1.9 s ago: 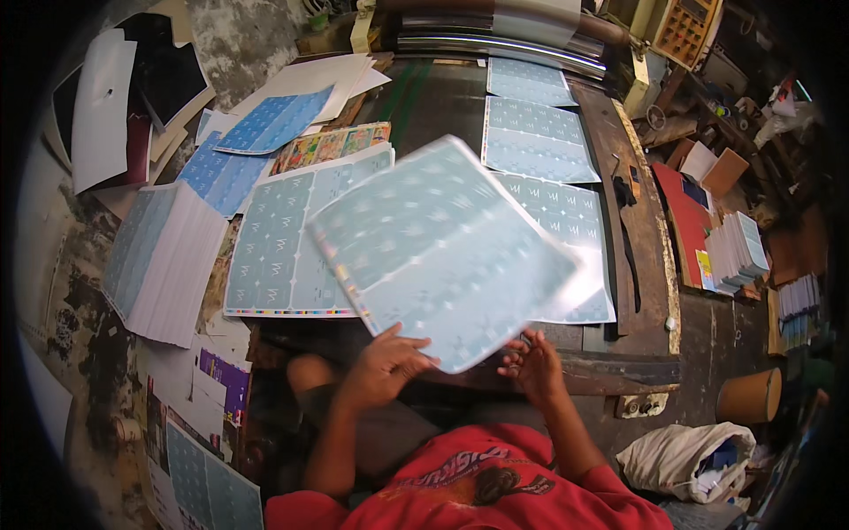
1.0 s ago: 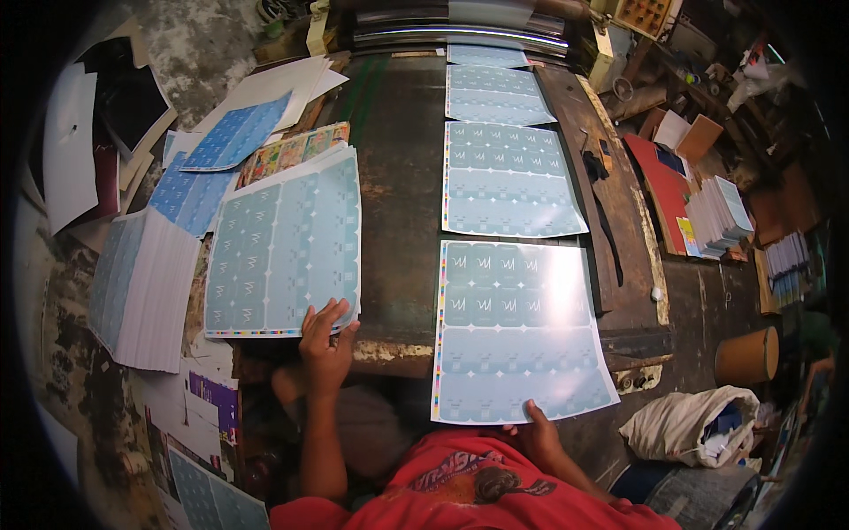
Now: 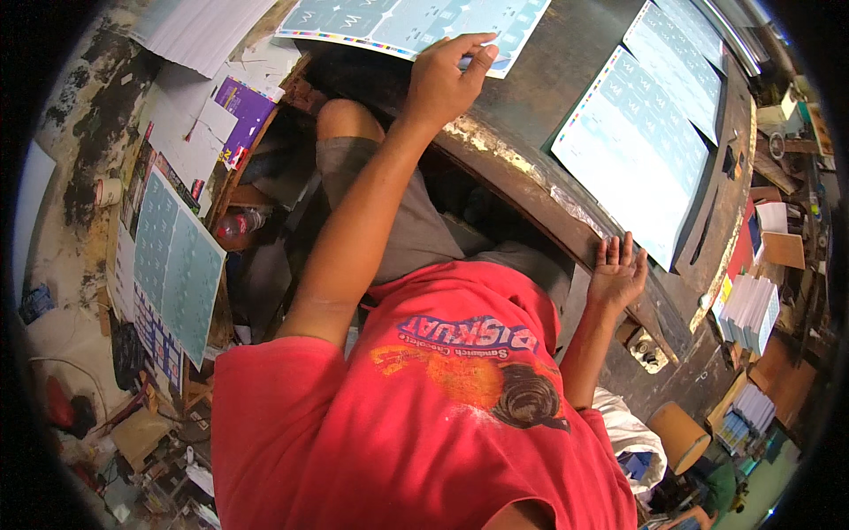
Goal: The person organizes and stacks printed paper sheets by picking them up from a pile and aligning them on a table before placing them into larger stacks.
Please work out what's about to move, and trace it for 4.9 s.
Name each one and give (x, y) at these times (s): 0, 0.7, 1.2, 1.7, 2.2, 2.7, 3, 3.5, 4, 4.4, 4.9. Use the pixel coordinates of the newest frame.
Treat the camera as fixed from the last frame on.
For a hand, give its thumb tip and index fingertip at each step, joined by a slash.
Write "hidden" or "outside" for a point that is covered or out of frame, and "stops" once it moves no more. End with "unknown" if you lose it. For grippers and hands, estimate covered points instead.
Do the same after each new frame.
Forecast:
light blue printed sheet: (411, 20) outside (563, 42) (653, 187) (703, 144) hidden hidden hidden hidden hidden hidden
light blue printed sheet: hidden hidden hidden hidden hidden hidden (539, 209) (663, 161) (684, 127) (705, 108) (705, 108)
light blue printed sheet: hidden hidden hidden outside outside (543, 2) (635, 169) (669, 250) (699, 208) (690, 169) (661, 155)
left hand: (495, 52)/(493, 36) (485, 65)/(482, 54) (526, 128)/(523, 128) (477, 71)/(494, 44) (473, 76)/(476, 64) (505, 85)/(505, 95) (539, 160)/(544, 178) (551, 207)/(546, 230) (589, 168)/(570, 193) (604, 172)/(584, 177) (596, 392)/(606, 374)
right hand: (644, 254)/(638, 239) outside (610, 180)/(591, 163) (582, 236)/(558, 232) (633, 186)/(610, 176) (633, 164)/(611, 151) (561, 255)/(555, 225) (565, 247)/(548, 240) (578, 215)/(566, 209) (578, 233)/(557, 229) (582, 199)/(557, 198)

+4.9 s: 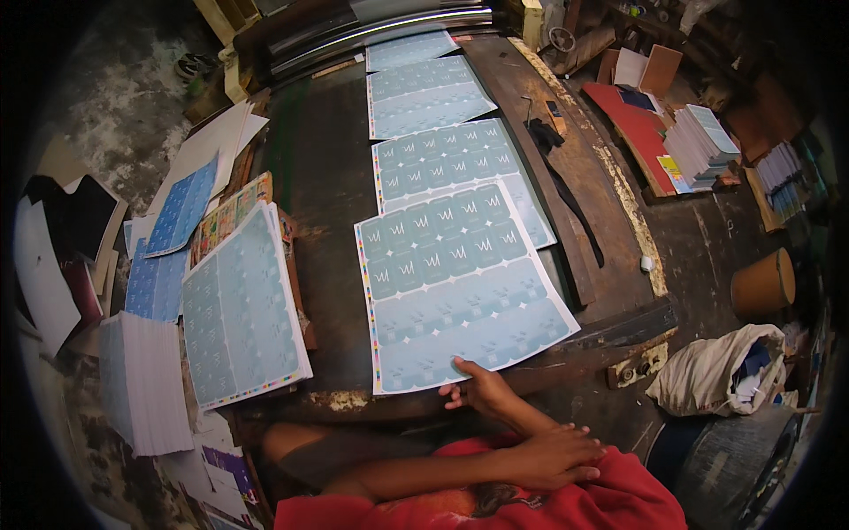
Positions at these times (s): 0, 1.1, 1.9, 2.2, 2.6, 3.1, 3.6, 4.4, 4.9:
light blue printed sheet: (458, 285) (455, 284) (385, 162) stops
light blue printed sheet: hidden (233, 324) (294, 323) (412, 325) (456, 344) (382, 234) stops
light blue printed sheet: hidden hidden hidden (234, 323) (234, 323) (303, 302) (407, 301) (460, 316) (475, 314)
stack of light blue printed sheets: (243, 311) (243, 311) (243, 311) (243, 311) (243, 311) (243, 311) (243, 311) (260, 323) (250, 329)
left hand: (588, 475)/(598, 443) (310, 373)/(294, 349) (365, 410)/(372, 400) (350, 397)/(322, 369) (296, 370)/(293, 354) (351, 403)/(359, 399) (365, 407)/(351, 393) (301, 381)/(279, 381) (350, 390)/(314, 370)
right hand: (458, 360)/(447, 368) (495, 335)/(473, 353) (480, 307)/(458, 314) (483, 361)/(473, 366) (515, 392)/(498, 400) (525, 354)/(507, 354) (496, 355)/(483, 359) (500, 384)/(485, 396) (492, 387)/(473, 398)

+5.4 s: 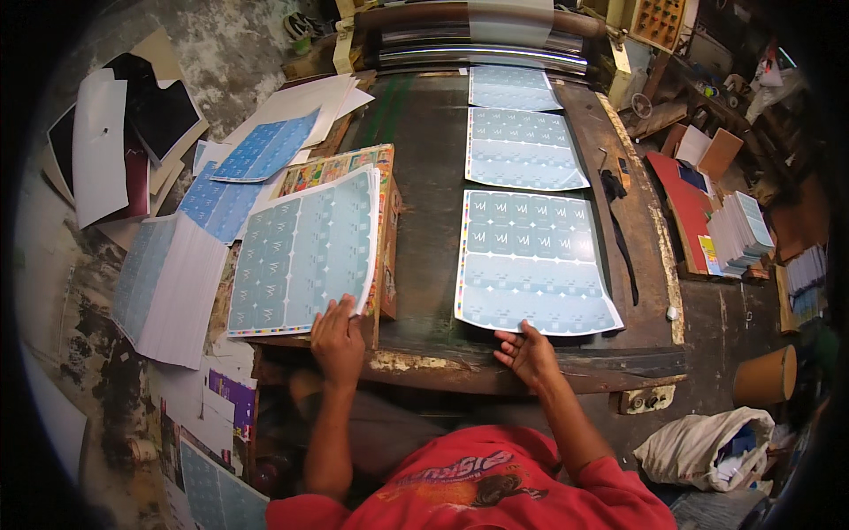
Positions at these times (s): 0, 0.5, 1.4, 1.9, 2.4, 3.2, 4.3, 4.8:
light blue printed sheet: (531, 258) (533, 221) (515, 164) (515, 164) (515, 164) (515, 164) (515, 164) hidden
light blue printed sheet: hidden (311, 258) (532, 307) (502, 88) stops
light blue printed sheet: hidden hidden (312, 255) (324, 255) (520, 310) (538, 335) (520, 219) (520, 219)
stack of light blue printed sheets: (302, 258) (311, 256) (312, 255) (312, 255) (312, 255) (315, 261) (279, 267) (319, 266)
left hand: (353, 318)/(351, 300) (354, 325)/(352, 315) (382, 339)/(361, 301) (350, 310)/(363, 314) (278, 291)/(268, 285) (242, 299)/(244, 304) (233, 271)/(246, 272) (252, 249)/(260, 259)
right hand: (528, 322)/(510, 327) (534, 278)/(522, 280) (531, 375)/(514, 385) (558, 341)/(543, 341) (550, 375)/(537, 379) (548, 401)/(526, 404) (304, 241)/(298, 234) (298, 244)/(295, 240)

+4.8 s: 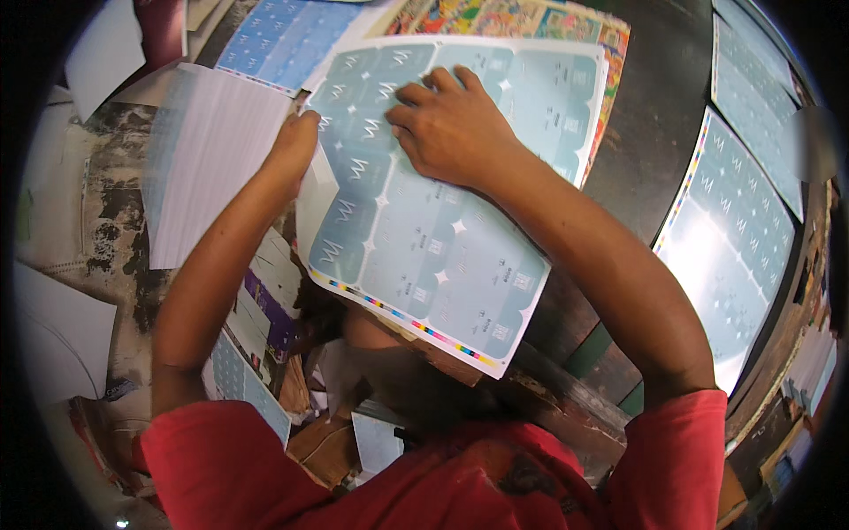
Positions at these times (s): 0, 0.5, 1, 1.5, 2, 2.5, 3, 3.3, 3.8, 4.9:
light blue printed sheet: (727, 238) (727, 238) (727, 238) (777, 161) hidden hidden hidden hidden hidden hidden
light blue printed sheet: hidden hidden hidden (461, 163) (632, 259) (769, 287) (804, 257) hidden hidden hidden
light blue printed sheet: hidden hidden hidden hidden hidden (446, 180) (444, 179) (688, 298) (738, 336) hidden
light blue printed sheet: hidden hidden hidden hidden hidden hidden hidden hidden (446, 187) (661, 410)
stack of light blue printed sheets: (438, 199) (430, 157) (426, 146) (448, 217) stops
left hand: (325, 107)/(338, 117) (284, 142)/(292, 155) (274, 129)/(280, 127) (504, 363)/(499, 303) (509, 369)/(516, 356) (499, 331)/(508, 298) (456, 309)/(478, 291) (530, 392)/(548, 362) (492, 340)/(501, 310) (495, 318)/(498, 292)
right hand: (409, 123)/(405, 109) (406, 119)/(401, 106) (420, 108)/(418, 94) (765, 188)/(772, 187) (640, 344)/(603, 324) (705, 277)/(688, 271) (736, 241)/(714, 226) (631, 358)/(612, 351) (671, 344)/(649, 334) (601, 435)/(581, 421)

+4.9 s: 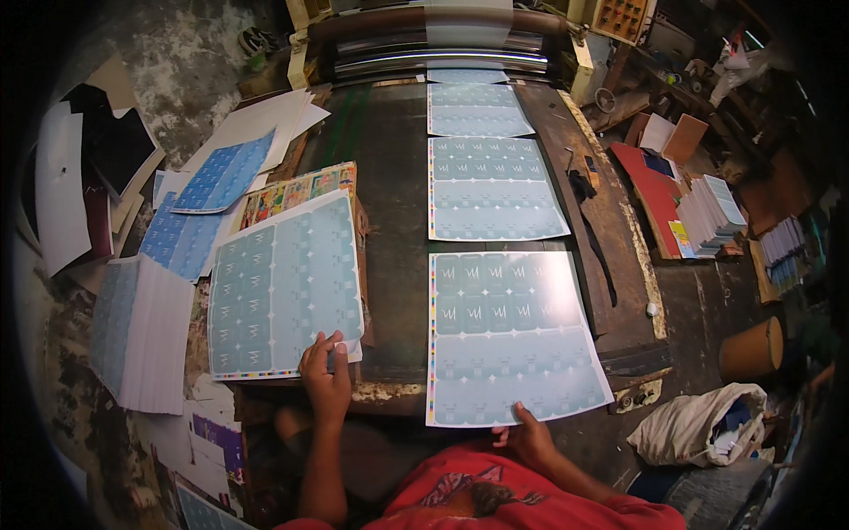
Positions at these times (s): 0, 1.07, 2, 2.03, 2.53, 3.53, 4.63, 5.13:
light blue printed sheet: (511, 334) (475, 78) stops
light blue printed sheet: (284, 291) (284, 291) (486, 304) (495, 309) (491, 284) (477, 96) stops
light blue printed sheet: hidden hidden hidden hidden hidden hidden (418, 271) (512, 249)
stack of light blue printed sheets: (284, 291) (284, 291) (284, 291) (284, 291) (278, 289) (257, 300) (287, 298) (287, 298)
left hand: (345, 351)/(338, 337) (348, 354)/(347, 342) (372, 363)/(352, 336) (366, 358)/(342, 330) (346, 348)/(324, 333) (344, 344)/(338, 340) (396, 378)/(383, 352) (340, 366)/(338, 350)
right hand: (520, 402)/(501, 411) (462, 404)/(453, 369) (494, 369)/(481, 378) (498, 375)/(484, 384) (514, 350)/(491, 366) (279, 254)/(276, 214) (464, 326)/(455, 338) (500, 301)/(479, 317)

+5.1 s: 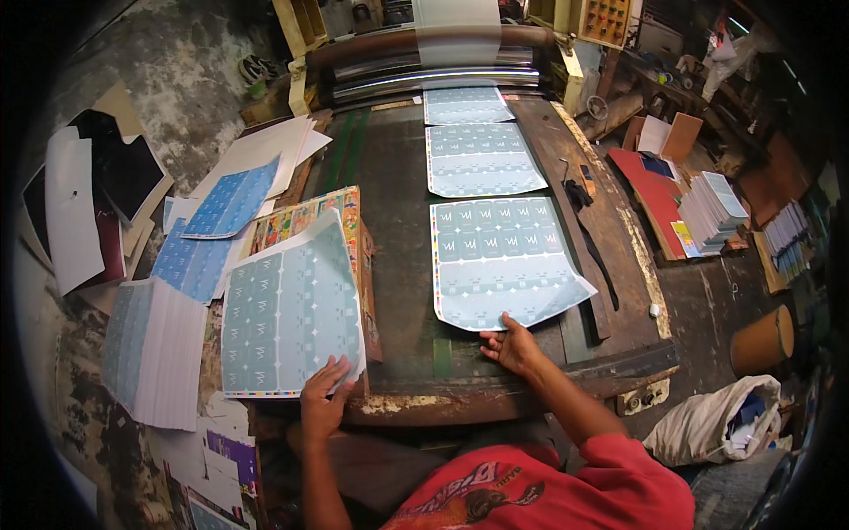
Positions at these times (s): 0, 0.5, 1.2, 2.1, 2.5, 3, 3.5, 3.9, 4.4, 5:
light blue printed sheet: (501, 258) (487, 126) stops
light blue printed sheet: (292, 315) (341, 293) (517, 334) (488, 229) stops
light blue printed sheet: hidden hidden (294, 318) (495, 328) (518, 359) (507, 316) (516, 240) stops
light blue printed sheet: hidden hidden hidden (291, 313) (381, 300) (523, 421) (529, 383) (525, 344) (517, 339) (516, 368)
light blue printed sheet: hidden hidden hidden hidden hidden hidden hidden (521, 435) (503, 441) (507, 286)
left hand: (352, 379)/(349, 364) (366, 377)/(374, 379) (354, 385)/(353, 373) (373, 386)/(358, 367) (388, 415)/(393, 408) (434, 479)/(447, 478) (426, 437)/(442, 437) (414, 383)/(441, 398) (448, 402)/(446, 404) (449, 439)/(445, 438)
right hand: (505, 313)/(486, 329) (506, 292)/(489, 299) (523, 403)/(505, 411) (517, 394)/(506, 400) (532, 425)/(520, 428) (527, 430)/(514, 431) (522, 396)/(507, 393) (523, 444)/(507, 432) (517, 440)/(504, 440) (516, 427)/(502, 431)

